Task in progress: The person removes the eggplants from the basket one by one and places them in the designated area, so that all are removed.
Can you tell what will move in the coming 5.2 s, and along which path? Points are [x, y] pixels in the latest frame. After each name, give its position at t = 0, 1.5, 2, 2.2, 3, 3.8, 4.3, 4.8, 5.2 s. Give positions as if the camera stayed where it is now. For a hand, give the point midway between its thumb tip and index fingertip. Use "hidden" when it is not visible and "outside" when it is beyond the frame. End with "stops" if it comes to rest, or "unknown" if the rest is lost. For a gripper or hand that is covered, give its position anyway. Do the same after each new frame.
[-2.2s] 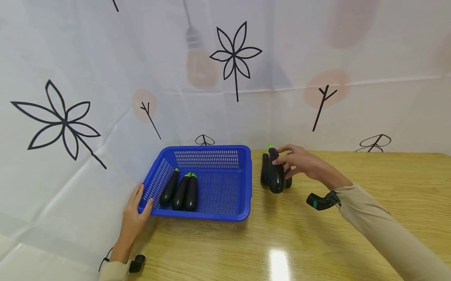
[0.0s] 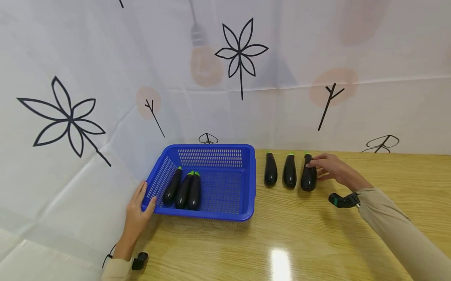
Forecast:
right hand: [318, 162] [323, 163] [325, 159] [321, 155] [294, 151] [266, 153] [250, 157] [236, 161] [229, 165]

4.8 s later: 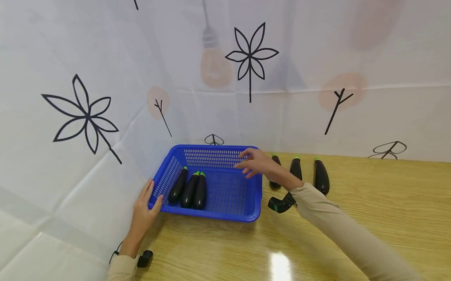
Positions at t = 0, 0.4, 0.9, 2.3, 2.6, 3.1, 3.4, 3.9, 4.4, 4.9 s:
dark purple eggplant: [200, 191] [200, 191] [200, 191] [200, 191] [201, 194] [204, 191] [204, 186] [207, 182] [216, 182] [225, 181]
right hand: [244, 162] [236, 165] [227, 170] [205, 186] [206, 188] [207, 186] [207, 184] [210, 178] [219, 174] [230, 172]

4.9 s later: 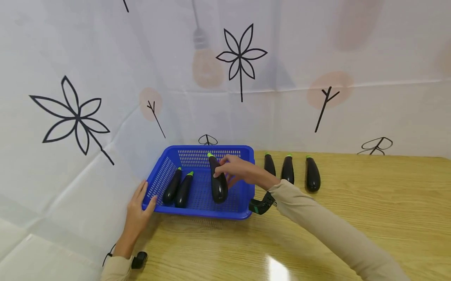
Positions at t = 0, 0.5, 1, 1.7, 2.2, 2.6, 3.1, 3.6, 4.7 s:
dark purple eggplant: [218, 180] [227, 177] [237, 175] [254, 173] [266, 172] [274, 169] [285, 168] [294, 167] [315, 168]
right hand: [223, 170] [231, 167] [242, 164] [259, 163] [271, 160] [281, 159] [292, 158] [301, 156] [324, 160]

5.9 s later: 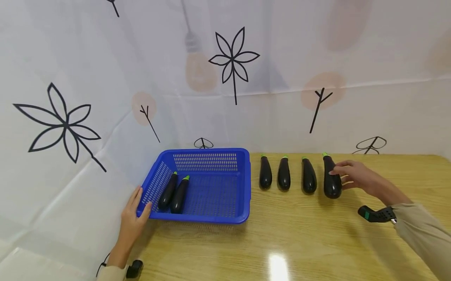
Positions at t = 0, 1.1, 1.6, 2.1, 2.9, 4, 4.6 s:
right hand: [342, 167] [344, 173] [346, 167] [339, 160] [310, 161] [269, 163] [245, 168]

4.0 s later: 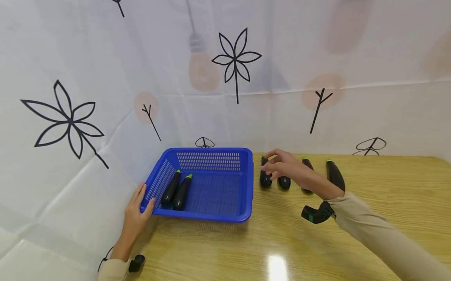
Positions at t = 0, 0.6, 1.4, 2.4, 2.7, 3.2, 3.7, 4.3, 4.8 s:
dark purple eggplant: [182, 193] [182, 193] [182, 193] [182, 193] [182, 193] [182, 193] [182, 193] [183, 192] [188, 182]
right hand: [270, 162] [246, 167] [230, 169] [210, 174] [203, 178] [194, 182] [188, 184] [187, 186] [192, 180]

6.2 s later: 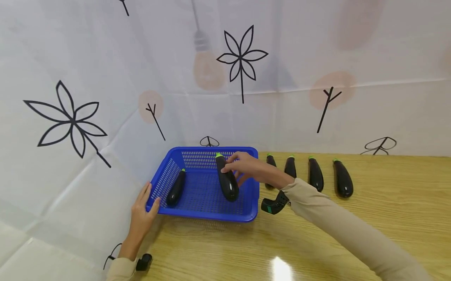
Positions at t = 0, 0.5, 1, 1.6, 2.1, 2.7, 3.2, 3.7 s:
dark purple eggplant: [227, 179] [241, 180] [255, 182] [270, 186] [285, 186] [303, 186] [327, 189] [343, 191]
right hand: [231, 167] [245, 168] [260, 170] [274, 173] [289, 174] [309, 173] [332, 176] [348, 181]

